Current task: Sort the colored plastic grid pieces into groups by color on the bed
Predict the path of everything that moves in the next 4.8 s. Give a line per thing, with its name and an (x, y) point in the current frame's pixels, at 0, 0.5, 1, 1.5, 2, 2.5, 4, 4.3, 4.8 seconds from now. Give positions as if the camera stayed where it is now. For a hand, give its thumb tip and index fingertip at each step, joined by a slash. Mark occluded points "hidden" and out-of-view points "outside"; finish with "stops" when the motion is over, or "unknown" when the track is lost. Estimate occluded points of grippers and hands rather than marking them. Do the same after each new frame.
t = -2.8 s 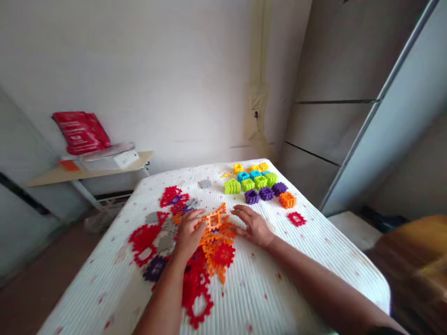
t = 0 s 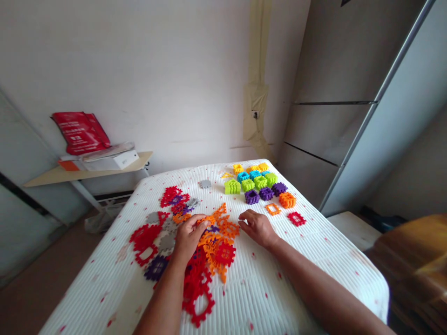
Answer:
orange square frame piece: (208, 221) (218, 225) (220, 224) (226, 226) (270, 206) stops
left hand: (206, 222)/(207, 219) (216, 228)/(221, 224) (219, 232)/(217, 223) (220, 236)/(218, 221) (214, 228)/(210, 212) (214, 227)/(211, 212) (208, 233)/(213, 226) (207, 233)/(213, 227) (205, 233)/(211, 230)
right hand: (242, 222)/(239, 221) (229, 231)/(226, 230) (227, 230)/(230, 235) (228, 238)/(226, 225) (277, 211)/(266, 199) (280, 210)/(270, 206) (248, 220)/(246, 221) (241, 226)/(241, 229) (219, 231)/(218, 232)

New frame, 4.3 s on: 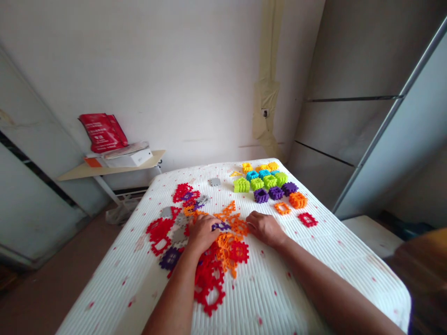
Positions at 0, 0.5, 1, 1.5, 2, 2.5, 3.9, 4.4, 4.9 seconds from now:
purple triangle piece: (221, 226) (221, 227) (219, 226) (234, 209) (226, 211) (233, 203) (238, 205) stops
left hand: (217, 229)/(222, 224) (215, 229)/(221, 226) (210, 229)/(216, 214) (211, 228)/(219, 214) (216, 227)/(219, 213) (212, 228)/(216, 212) (200, 220)/(207, 212) stops
right hand: (251, 224)/(251, 227) (229, 228)/(227, 228) (230, 227)/(225, 227) (245, 210)/(241, 210) (234, 214)/(230, 213) (240, 209)/(236, 203) (241, 209)/(237, 203) (241, 209)/(239, 206) (242, 209)/(241, 207)

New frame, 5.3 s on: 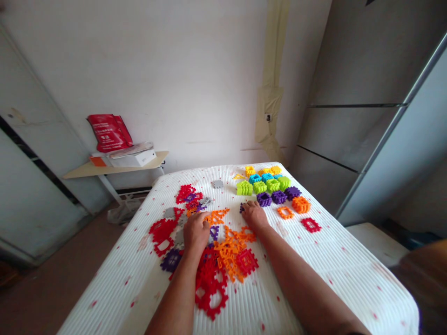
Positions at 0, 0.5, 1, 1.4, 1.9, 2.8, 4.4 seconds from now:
purple triangle piece: (214, 232) (214, 232) (214, 232) (214, 232) (214, 232) hidden (243, 206)
left hand: (203, 221)/(210, 214) (203, 222)/(209, 214) (201, 221)/(207, 214) (184, 217)/(189, 212) (171, 217)/(175, 213) (178, 218)/(181, 213) (178, 218)/(182, 213)
right hand: (245, 211)/(243, 210) (245, 212)/(243, 210) (230, 220)/(232, 224) (214, 247)/(215, 248) (232, 220)/(227, 221) unknown

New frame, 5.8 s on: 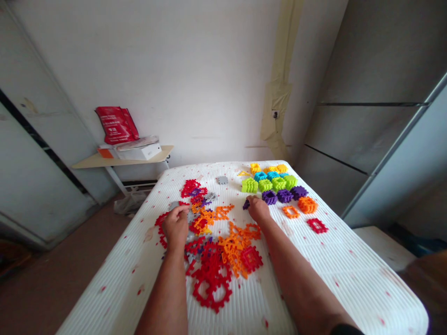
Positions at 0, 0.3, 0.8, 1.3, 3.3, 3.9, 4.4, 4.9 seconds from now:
left hand: (184, 211)/(188, 207) (183, 212)/(187, 208) (185, 212)/(188, 209) (193, 215)/(195, 211) (188, 218)/(192, 212) (187, 222)/(194, 214) stops
right hand: (253, 205)/(247, 201) (247, 202)/(240, 196) (228, 217)/(224, 216) (228, 218)/(227, 219) (208, 230)/(205, 224) (215, 224)/(205, 226) (210, 227)/(206, 231) (215, 227)/(211, 228)

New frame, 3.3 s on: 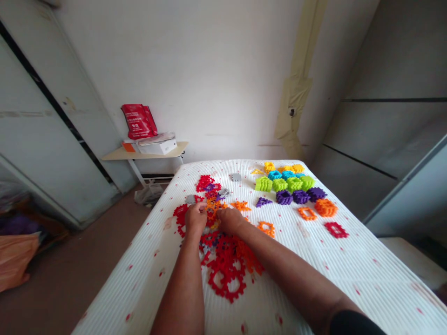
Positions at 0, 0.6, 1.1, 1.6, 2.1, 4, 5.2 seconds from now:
yellow triangle piece: (215, 226) (215, 226) (215, 226) (223, 220) (225, 206) hidden (258, 170)
bunch of orange grid pieces: (249, 255) (249, 255) (249, 255) (249, 255) (249, 255) (249, 255) (250, 244)
left hand: (203, 210)/(208, 205) (203, 214)/(209, 207) (203, 214)/(209, 207) (204, 213)/(210, 208) (218, 203)/(218, 207) (208, 200)/(209, 202) (179, 200)/(179, 199)
right hand: (223, 224)/(219, 218) (229, 219)/(219, 219) (224, 221)/(220, 224) (229, 221)/(226, 221) (227, 210)/(226, 206) unknown

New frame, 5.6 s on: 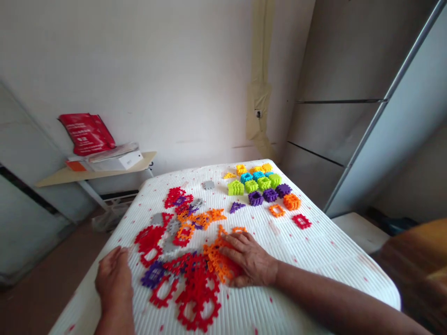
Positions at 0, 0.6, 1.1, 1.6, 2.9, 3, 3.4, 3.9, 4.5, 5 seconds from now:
red square grid piece: (234, 265) (234, 233) (235, 232) (234, 231) (264, 235) (264, 235) (264, 237) (272, 227) (302, 219) (302, 218)
bunch of orange grid pieces: (219, 256) (212, 235) stops
right hand: (231, 288)/(220, 249) (231, 248)/(228, 228) (242, 240)/(242, 237) (233, 241)/(232, 231) (269, 230)/(265, 222) (271, 228)/(271, 221) (265, 246)/(261, 234) (274, 233)/(273, 222) (300, 222)/(304, 217) (297, 223)/(303, 217)

